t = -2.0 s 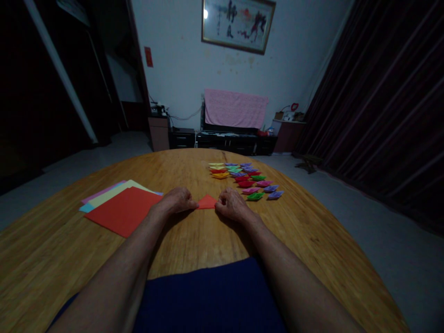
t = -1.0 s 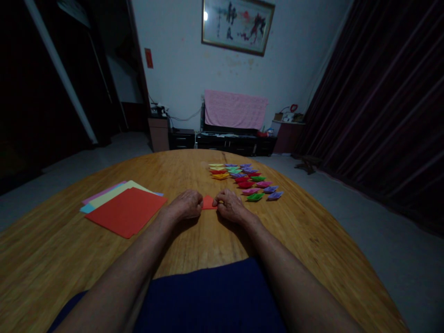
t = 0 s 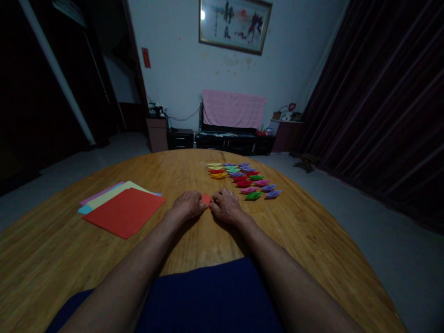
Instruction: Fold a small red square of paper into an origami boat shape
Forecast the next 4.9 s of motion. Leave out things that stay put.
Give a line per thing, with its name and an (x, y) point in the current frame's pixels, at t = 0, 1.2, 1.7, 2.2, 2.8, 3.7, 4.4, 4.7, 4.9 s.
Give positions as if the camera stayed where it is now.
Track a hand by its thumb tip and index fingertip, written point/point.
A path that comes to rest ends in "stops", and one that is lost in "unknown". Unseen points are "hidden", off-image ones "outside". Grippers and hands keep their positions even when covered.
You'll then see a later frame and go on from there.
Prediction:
folded red origami paper: (206, 201) (212, 203) (213, 203) (213, 204) (213, 205) (208, 198) (214, 186) (214, 181) (212, 184)
left hand: (205, 204)/(200, 205) (211, 203)/(207, 207) (208, 205)/(207, 208) (204, 205)/(206, 208) (207, 210)/(213, 204) (207, 192)/(200, 197) (210, 186)/(205, 192) (208, 194)/(203, 194) (203, 190)/(202, 187)
right hand: (212, 204)/(212, 204) (219, 203)/(213, 204) (220, 203)/(213, 204) (229, 206)/(217, 202) (223, 211)/(218, 205) (213, 195)/(211, 196) (217, 184)/(219, 189) (216, 183)/(217, 187) (214, 189)/(215, 184)

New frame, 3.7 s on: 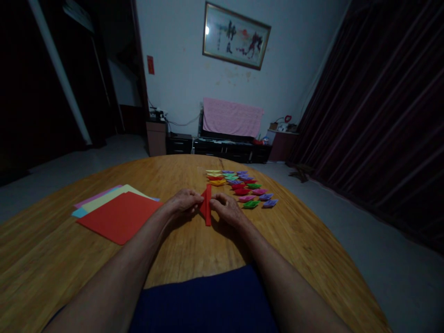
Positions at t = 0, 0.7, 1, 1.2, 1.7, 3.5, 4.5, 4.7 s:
folded red origami paper: (206, 205) (213, 193) (213, 188) (211, 191) (213, 212) (211, 221) (213, 224) (211, 224)
left hand: (205, 199)/(198, 204) (209, 193)/(204, 199) (207, 201)/(202, 201) (202, 197)/(201, 193) (203, 207)/(206, 199) (207, 202)/(202, 207) (207, 206)/(205, 204) (205, 206)/(205, 205)
right hand: (211, 202)/(209, 203) (216, 191)/(217, 196) (215, 190)/(216, 194) (212, 196)/(213, 192) (209, 201)/(209, 208) (207, 202)/(210, 206) unknown

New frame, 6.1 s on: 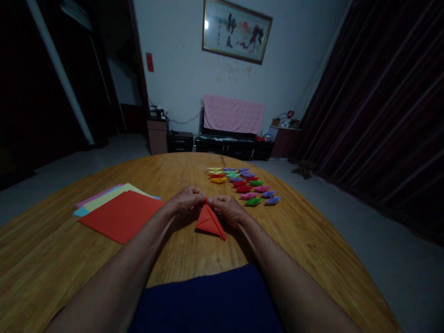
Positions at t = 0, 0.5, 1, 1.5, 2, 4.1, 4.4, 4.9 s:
folded red origami paper: (209, 222) (212, 223) (211, 223) (212, 223) (211, 222) (211, 216) (212, 217) (208, 198)
left hand: (205, 202)/(202, 202) (208, 200)/(203, 203) (208, 203)/(202, 206) (209, 202)/(202, 206) (211, 199)/(204, 202) (209, 199)/(205, 202) (209, 199)/(203, 202) (199, 185)/(195, 191)
right hand: (206, 200)/(212, 206) (207, 201)/(214, 207) (205, 202)/(212, 207) (208, 203)/(213, 208) (209, 200)/(214, 205) (205, 198)/(211, 205) (204, 200)/(209, 206) (215, 197)/(217, 199)

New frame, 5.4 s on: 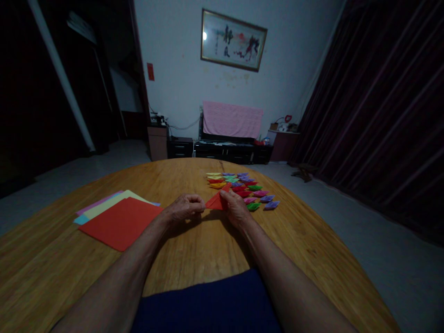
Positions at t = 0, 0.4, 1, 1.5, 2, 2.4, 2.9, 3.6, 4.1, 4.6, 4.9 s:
folded red origami paper: (216, 201) (210, 210) (207, 220) (212, 219) (212, 219) (213, 221) (212, 220) (211, 218) stops
left hand: (206, 209)/(202, 209) (207, 200)/(202, 204) (205, 198)/(201, 200) (206, 199)/(202, 199) (206, 201)/(205, 200) (206, 203)/(205, 201) (206, 204)/(205, 202) (203, 202)/(199, 205) (206, 204)/(201, 208) stops
right hand: (220, 192)/(222, 193) (211, 199)/(212, 202) unknown

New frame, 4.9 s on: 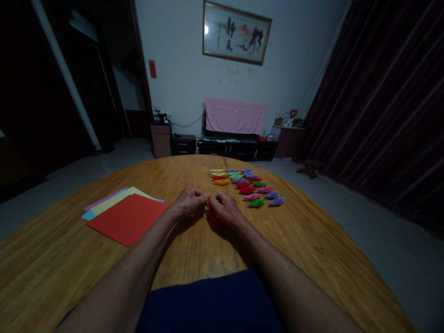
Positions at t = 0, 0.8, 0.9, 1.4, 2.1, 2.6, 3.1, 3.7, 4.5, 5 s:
left hand: (211, 201)/(204, 204) (211, 200)/(209, 201) (211, 199)/(208, 200) (212, 200)/(210, 198) (213, 198)/(210, 198) (212, 197)/(210, 197) (212, 198)/(209, 198) (212, 198)/(208, 200) (215, 203)/(209, 207) (216, 204)/(213, 206)
right hand: (211, 199)/(211, 205) (210, 198)/(213, 206) (210, 198)/(213, 206) (210, 198)/(211, 202) (212, 198)/(215, 203) (210, 197)/(213, 201) (210, 201)/(211, 202) (209, 200)/(211, 203) (212, 195)/(213, 198) (214, 192)/(215, 197)

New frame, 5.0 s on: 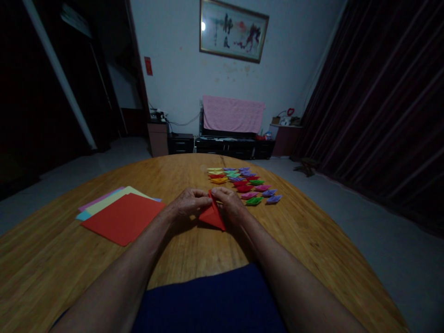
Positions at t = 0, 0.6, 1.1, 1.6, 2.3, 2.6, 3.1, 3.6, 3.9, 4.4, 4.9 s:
folded red origami paper: (212, 214) (211, 211) (211, 209) (208, 211) (208, 212) (205, 211) (203, 206) (202, 205) (200, 204) (206, 194) (209, 192)
left hand: (213, 202)/(210, 205) (215, 200)/(210, 203) (211, 191)/(210, 191) (210, 193)/(209, 193) (212, 193)/(208, 195) (205, 192)/(202, 196) (204, 186)/(199, 190) (206, 186)/(201, 191) (204, 185)/(201, 189) (203, 186)/(201, 184) (212, 189)/(208, 189)
right hand: (211, 191)/(212, 195) (212, 189)/(215, 197) (212, 188)/(212, 194) (209, 196)/(208, 195) (208, 194)/(209, 198) (206, 199)/(208, 203) (206, 201)/(209, 205) (205, 199)/(208, 204) (205, 198)/(210, 206) (211, 192)/(210, 198) (207, 193)/(207, 193)

